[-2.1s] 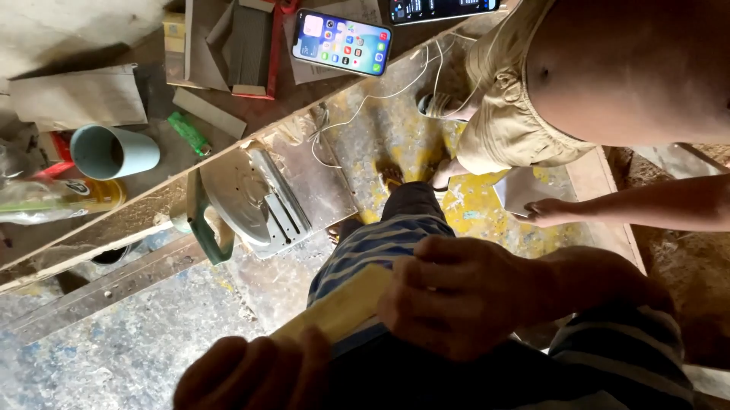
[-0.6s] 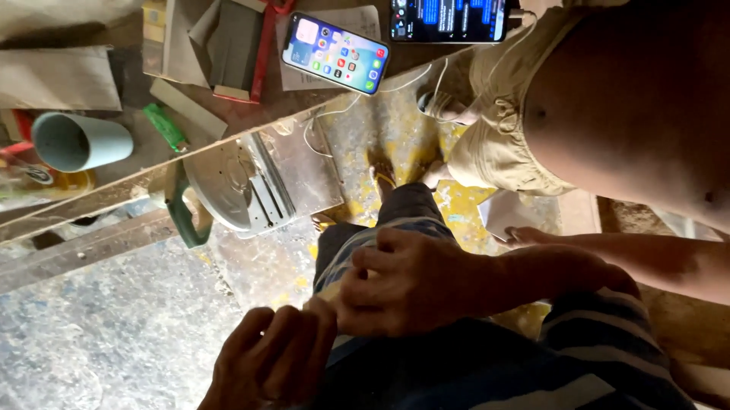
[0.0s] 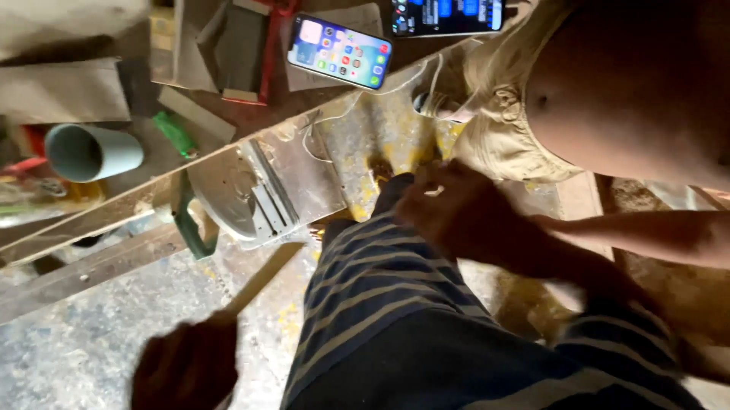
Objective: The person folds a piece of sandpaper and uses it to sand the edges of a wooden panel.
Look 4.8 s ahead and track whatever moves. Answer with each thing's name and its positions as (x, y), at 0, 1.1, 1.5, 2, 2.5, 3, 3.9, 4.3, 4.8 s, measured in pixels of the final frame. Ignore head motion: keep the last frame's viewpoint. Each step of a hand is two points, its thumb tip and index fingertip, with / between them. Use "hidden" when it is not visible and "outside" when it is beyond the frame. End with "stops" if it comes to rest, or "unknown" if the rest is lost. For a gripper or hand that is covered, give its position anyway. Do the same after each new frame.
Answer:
sandpaper sheet, black with tan backing: (260, 281) (309, 280) (337, 257) (362, 295) (409, 245) (358, 276) (297, 264) (346, 270) (349, 291)
left hand: (224, 317)/(226, 328) (279, 314)/(274, 306) (328, 297)/(335, 277) (341, 318)/(334, 323) (217, 333)/(231, 331) (352, 285)/(345, 287) (264, 307)/(275, 292) (337, 276)/(335, 279) (330, 307)/(333, 297)
right hand: (397, 214)/(397, 220) (394, 243)/(392, 249) (357, 255)/(373, 261) (380, 295)/(395, 292) (440, 245)/(462, 245) (366, 279)/(376, 280) (427, 205)/(443, 202) (357, 278)/(367, 283) (363, 308)/(385, 304)

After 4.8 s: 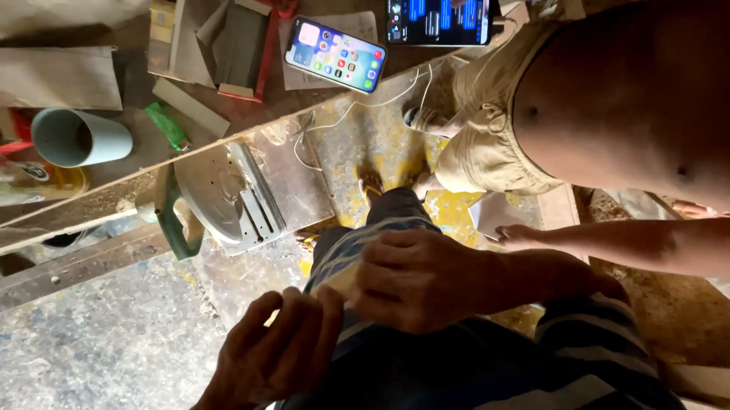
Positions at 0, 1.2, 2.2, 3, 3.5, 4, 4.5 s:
sandpaper sheet, black with tan backing: (340, 282) (347, 283) (353, 291) (342, 265) (339, 269) (329, 276) (338, 256)
left hand: (320, 298)/(323, 289) (340, 294)/(336, 298) (334, 300)/(319, 310) (333, 286)/(308, 313) (339, 304)/(299, 341) (297, 306)/(292, 320) (319, 292)/(319, 274)
right hand: (353, 297)/(375, 296) (359, 275)/(377, 280) (371, 282)/(381, 272) (363, 259)/(371, 265) (357, 273)/(377, 284) (368, 282)/(372, 255) (363, 263)/(379, 266)

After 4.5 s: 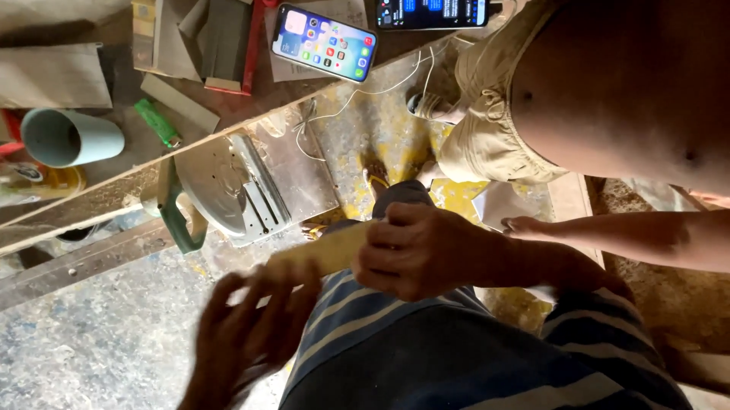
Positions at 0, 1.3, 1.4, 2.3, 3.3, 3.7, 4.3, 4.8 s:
sandpaper sheet, black with tan backing: (325, 253) (329, 260) (331, 266) (335, 257) (332, 244) (332, 243) (330, 247) (330, 253)
left hand: (306, 290)/(307, 271) (314, 280)/(320, 277) (312, 280)/(318, 282) (326, 273)/(329, 271) (326, 270)/(327, 261) (324, 266)/(325, 260) (302, 269)/(314, 273) (331, 280)/(319, 286)
right hand: (352, 259)/(369, 262) (348, 258)/(352, 256) (344, 258)/(350, 257) (351, 254)/(355, 251) (351, 243)/(357, 242) (347, 239)/(355, 240) (354, 245)/(360, 247) (337, 262)/(359, 270)

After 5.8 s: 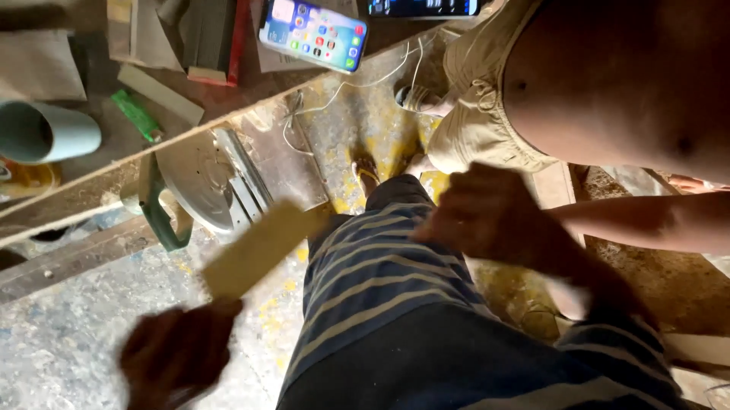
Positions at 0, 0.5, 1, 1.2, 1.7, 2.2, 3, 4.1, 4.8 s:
sandpaper sheet, black with tan backing: (260, 251) (338, 267) (352, 267) (307, 260) (354, 293) (343, 270) (347, 287) (350, 289) (308, 271)
left hand: (235, 310)/(226, 316) (325, 297)/(287, 328) (326, 276)/(320, 284) (290, 276)/(288, 289) (310, 321)/(309, 314) (341, 300)/(308, 318) (328, 306)/(301, 331) (338, 310)/(340, 298) (275, 303)/(280, 288)
right hand: (406, 235)/(430, 228) (368, 260)/(381, 258) (376, 257)/(398, 259) (382, 269)/(397, 253) (386, 267)/(407, 276) (373, 253)/(390, 254) (374, 260)/(391, 261) (361, 309)/(384, 310) (423, 240)/(420, 250)

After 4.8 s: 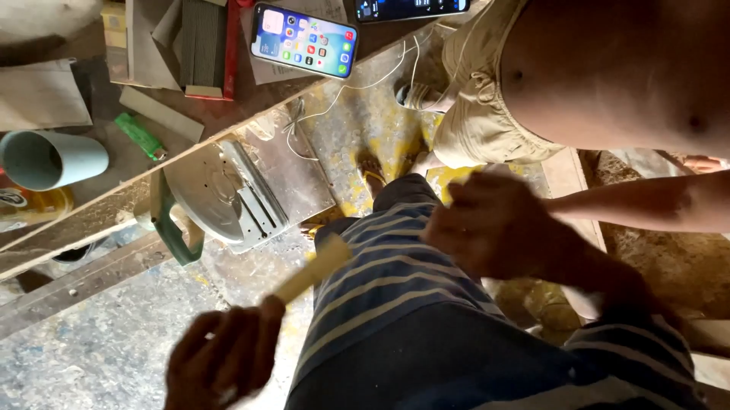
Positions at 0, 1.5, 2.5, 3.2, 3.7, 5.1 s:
sandpaper sheet, black with tan backing: (308, 274) (341, 272) (320, 332) outside outside (453, 261)
left hand: (277, 308)/(281, 293) (341, 285)/(335, 290) (305, 356)/(309, 339) outside outside (448, 223)/(473, 203)
right hand: (423, 238)/(420, 247) (347, 270)/(354, 269) (332, 319)/(353, 330) outside outside (480, 269)/(482, 273)

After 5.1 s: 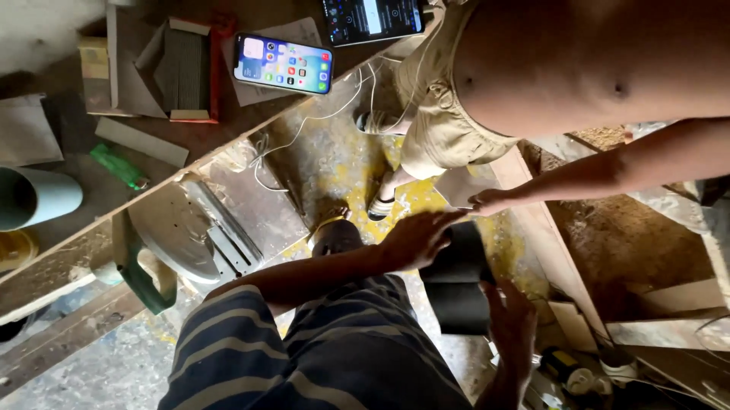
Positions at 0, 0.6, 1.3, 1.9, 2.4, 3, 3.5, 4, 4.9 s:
sandpaper sheet, black with tan backing: (459, 280) (460, 286) (487, 250) (477, 196) (464, 201) (458, 194) (453, 194) (451, 196) (485, 201)
left hand: (448, 245)/(468, 224) (484, 260)/(473, 258) (500, 215)/(492, 220) (446, 177)/(436, 178) (449, 169)/(440, 156) (455, 111)/(413, 50) (440, 124)/(400, 68) (379, 134)/(383, 70) (470, 196)/(465, 170)
right hand: (485, 283)/(486, 287) (471, 273)/(476, 272) (498, 230)/(510, 229) (508, 208)/(510, 213) (502, 202)/(505, 202) (507, 214)/(513, 206) (503, 214)/(508, 208) (499, 219)/(504, 212) (503, 207)/(506, 203)

